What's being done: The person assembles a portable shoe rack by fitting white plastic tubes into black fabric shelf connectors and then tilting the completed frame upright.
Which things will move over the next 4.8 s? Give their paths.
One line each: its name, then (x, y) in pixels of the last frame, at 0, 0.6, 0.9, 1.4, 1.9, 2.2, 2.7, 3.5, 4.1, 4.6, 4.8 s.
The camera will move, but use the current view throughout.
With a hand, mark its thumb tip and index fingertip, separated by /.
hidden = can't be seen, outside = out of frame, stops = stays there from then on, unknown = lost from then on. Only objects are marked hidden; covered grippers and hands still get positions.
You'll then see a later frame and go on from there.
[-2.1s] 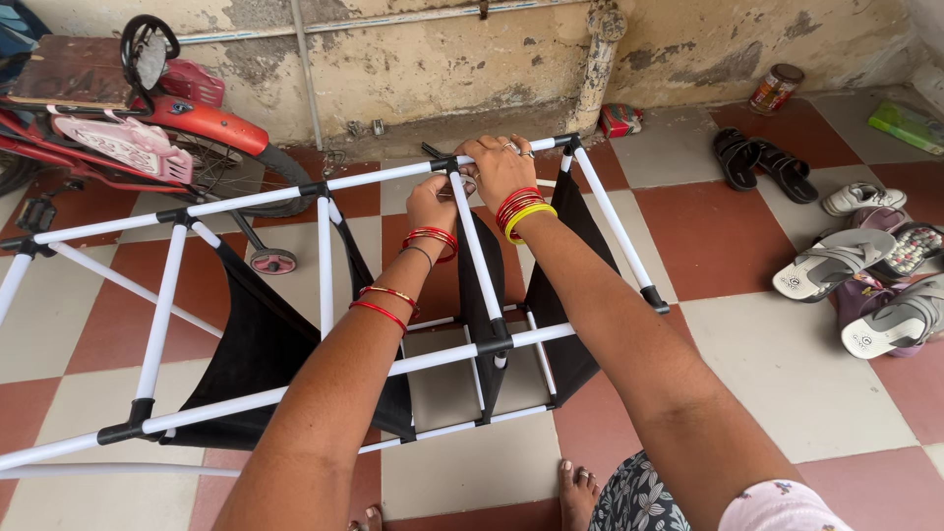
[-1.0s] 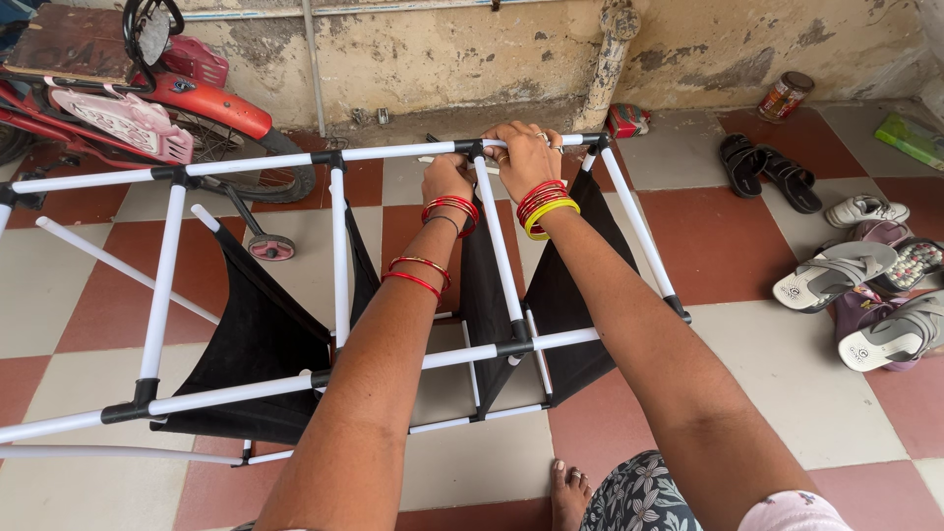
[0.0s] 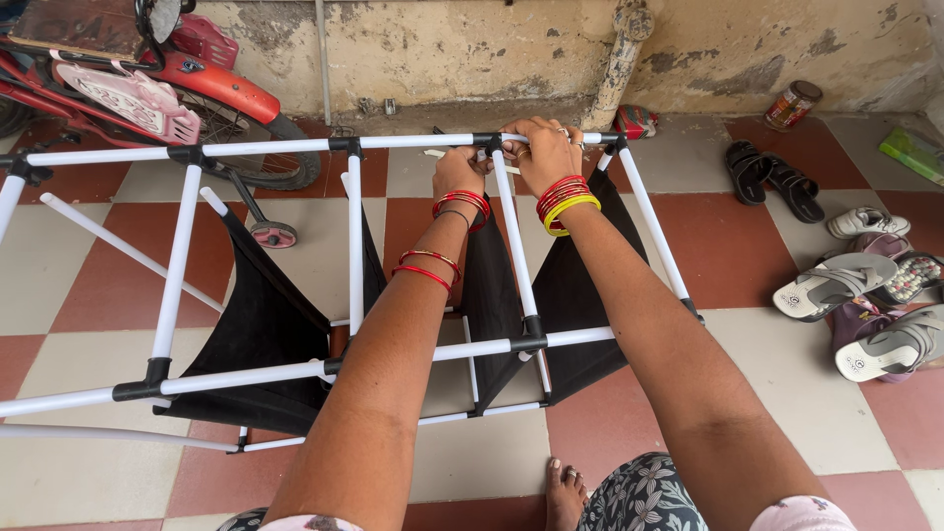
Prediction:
white tube shoe rack with black fabric shelves: (360, 299) (357, 301) (356, 301) (355, 312) (375, 312) (381, 309) (378, 309) (377, 314) (379, 326) (411, 322) (413, 319)
left hand: (478, 165)/(485, 162) (480, 166)/(487, 153) (485, 164)/(483, 159) (471, 162)/(494, 145) (455, 172)/(491, 147) (461, 167)/(490, 146) (461, 153)/(484, 145) (462, 180)/(490, 137) (435, 219)/(463, 160) (459, 254)/(419, 207) (453, 254)/(417, 211)
right hand: (511, 144)/(506, 133) (508, 144)/(504, 133) (501, 147)/(497, 137) (535, 148)/(521, 111) (626, 160)/(609, 138) (617, 162)/(607, 140) (624, 154)/(601, 140) (619, 242)/(645, 192) (675, 238)/(684, 200) (685, 195)/(686, 159) (585, 173)/(573, 142)

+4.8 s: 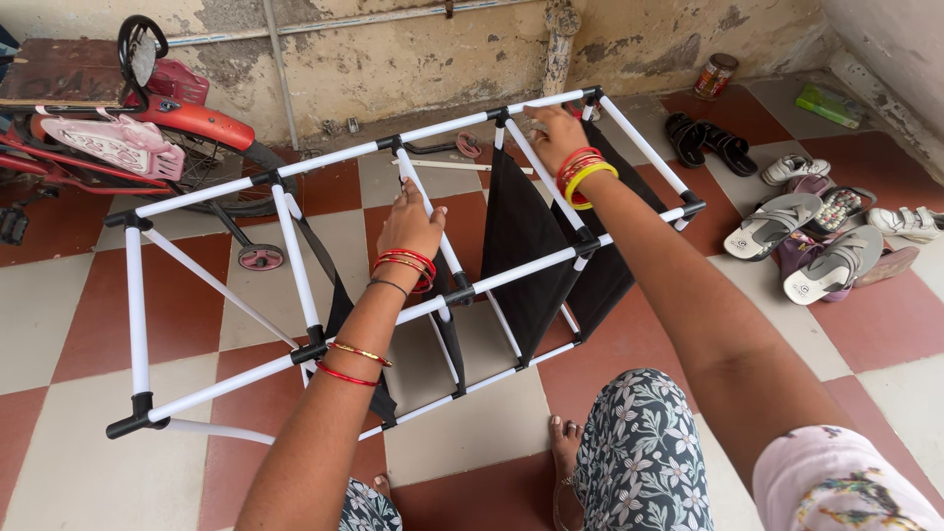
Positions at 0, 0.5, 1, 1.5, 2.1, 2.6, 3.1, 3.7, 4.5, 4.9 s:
white tube shoe rack with black fabric shelves: (413, 277) (404, 273) (405, 276) (409, 274) (409, 270) (410, 268) (409, 270) (409, 262) (398, 290) (401, 301)
left hand: (441, 211)/(404, 181) (440, 209)/(405, 180) (404, 192)/(410, 181) (407, 192)/(393, 170) (410, 164)/(406, 165) (402, 164)/(398, 164) (402, 163)/(400, 161) (385, 183)/(388, 167) (389, 275)/(406, 261) (430, 341)/(449, 339)
right hand: (539, 134)/(525, 109) (516, 135)/(509, 110) (519, 139)/(509, 118) (516, 136)/(511, 116) (415, 143)/(403, 124) (412, 139)/(408, 132) (411, 139)/(406, 132) (423, 146)/(404, 98) (446, 260)/(439, 251) (459, 323)/(445, 287)

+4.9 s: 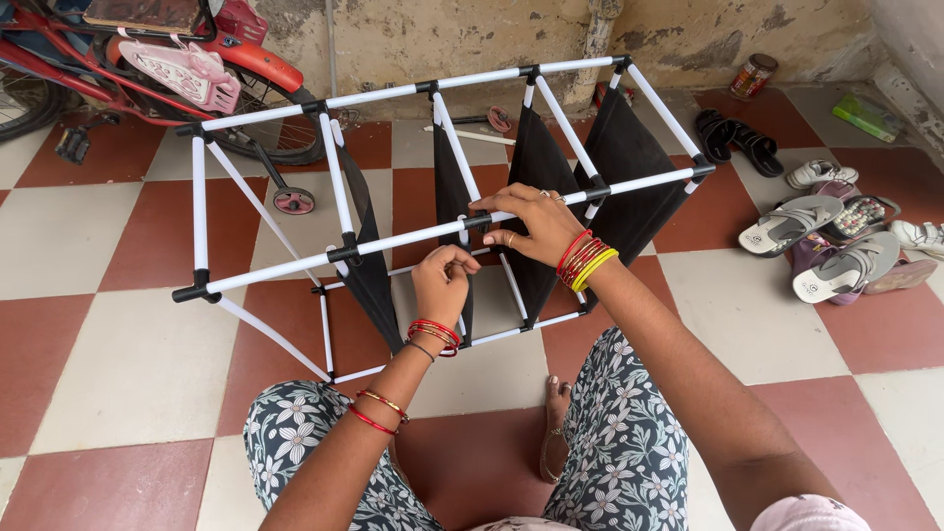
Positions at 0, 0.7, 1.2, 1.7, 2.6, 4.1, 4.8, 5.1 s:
left hand: (456, 265)/(473, 263) (475, 241)/(469, 230) (475, 240)/(476, 228) (481, 243)/(481, 232) (435, 137)/(448, 140) (445, 109)/(440, 108) stops
right hand: (485, 242)/(476, 210) (486, 224)/(474, 212) (486, 220)/(473, 206) (487, 221)/(473, 208) (455, 146)/(469, 105) (457, 143)/(462, 100) stops

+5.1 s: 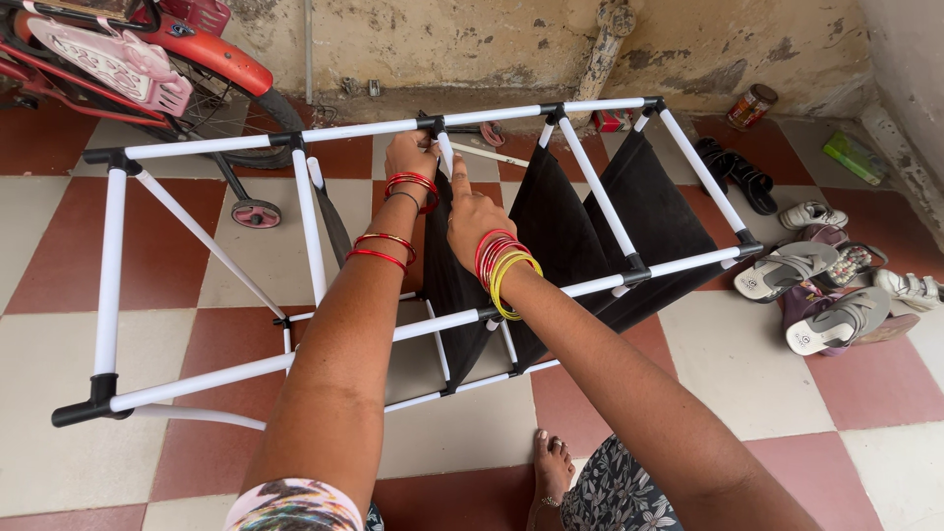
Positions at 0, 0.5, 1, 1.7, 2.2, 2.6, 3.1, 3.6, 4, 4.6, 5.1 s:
left hand: (438, 145)/(436, 143) (428, 123)/(448, 115) (427, 128)/(443, 130) (430, 148)/(441, 137) (429, 144)/(448, 137) (433, 138)/(440, 135) (423, 150)/(436, 141) (425, 144)/(444, 134) (461, 114)/(460, 110) (527, 123)/(548, 118) (523, 117)/(531, 125)
right hand: (457, 210)/(463, 154) (461, 215)/(463, 154) (458, 221)/(462, 159) (580, 119)/(558, 101) (596, 126)/(562, 111) (584, 127)/(559, 114) (623, 104)/(603, 86) (677, 112)/(649, 103) (659, 117)/(646, 107) (666, 115)/(645, 107) (657, 131)/(646, 100)

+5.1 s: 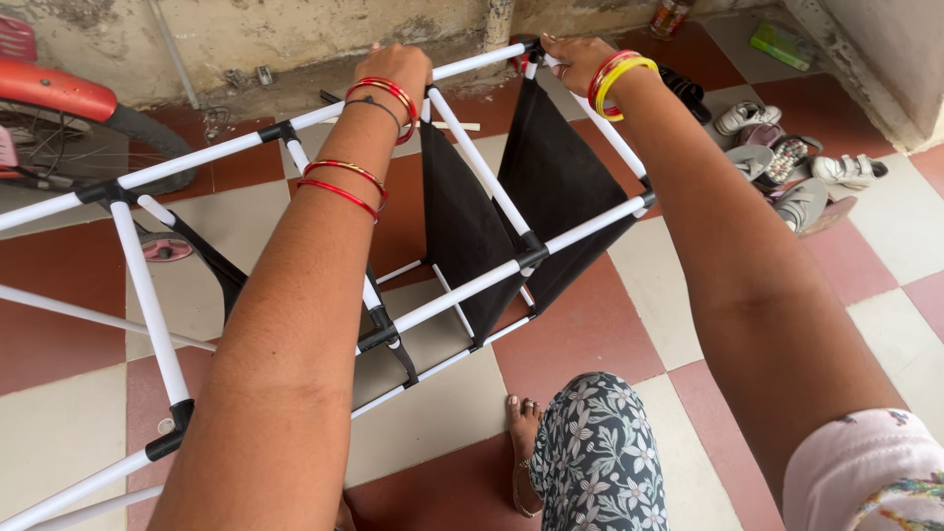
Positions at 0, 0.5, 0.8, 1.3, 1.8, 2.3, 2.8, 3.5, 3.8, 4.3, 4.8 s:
white tube shoe rack with black fabric shelves: (347, 277) (341, 280) (339, 307) (343, 299) (345, 302) (340, 307) (338, 341) (329, 309) (368, 290) (379, 280) (367, 274)
left hand: (406, 85)/(420, 92) (435, 122)/(446, 98) (521, 228)/(499, 232) (560, 237)/(534, 254) (543, 247)/(539, 263) (547, 235)/(513, 230) (355, 256)/(359, 253) (343, 301)/(336, 308) (368, 314)/(355, 314) (349, 398)/(345, 400) (336, 381)/(302, 374)
right hand: (563, 69)/(545, 35) (640, 123)/(637, 140) (640, 120)/(631, 167) (635, 124)/(640, 167) (631, 123)/(643, 161) (599, 147)/(612, 131) (423, 277)/(414, 256) (354, 252)/(373, 228) (406, 212)/(417, 194) (421, 171)/(436, 184) (417, 172)/(448, 194)

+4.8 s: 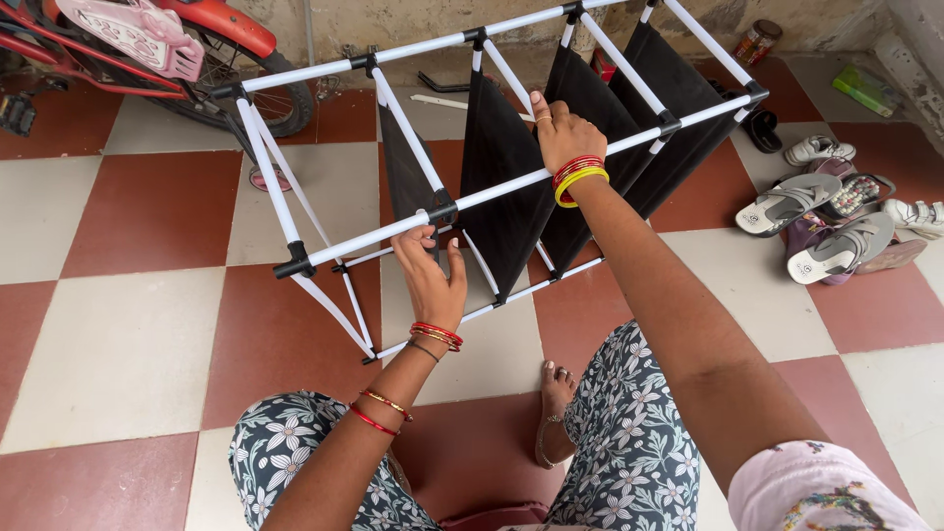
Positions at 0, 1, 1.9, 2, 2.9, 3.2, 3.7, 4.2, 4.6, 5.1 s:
white tube shoe rack with black fabric shelves: (487, 170) (487, 183) (484, 181) (485, 181) (488, 185) (493, 182) (502, 168) (501, 159) (502, 152) (500, 152)
left hand: (454, 243)/(432, 229) (439, 226)/(436, 209) (445, 228)/(442, 216) (448, 227)/(442, 218) (452, 244)/(448, 240) (431, 200)/(440, 208) (373, 114)/(377, 107) (402, 82)/(383, 85) (383, 78)/(381, 79) (379, 74)/(378, 75)
right hand: (538, 97)/(551, 129) (456, 223)/(432, 199) (453, 218)/(435, 200) (453, 218)/(435, 199) (450, 233)/(433, 199) (430, 169)/(433, 141) (401, 125)/(411, 91) (391, 130)/(396, 79) (400, 120)/(403, 77) (397, 122)/(399, 76)

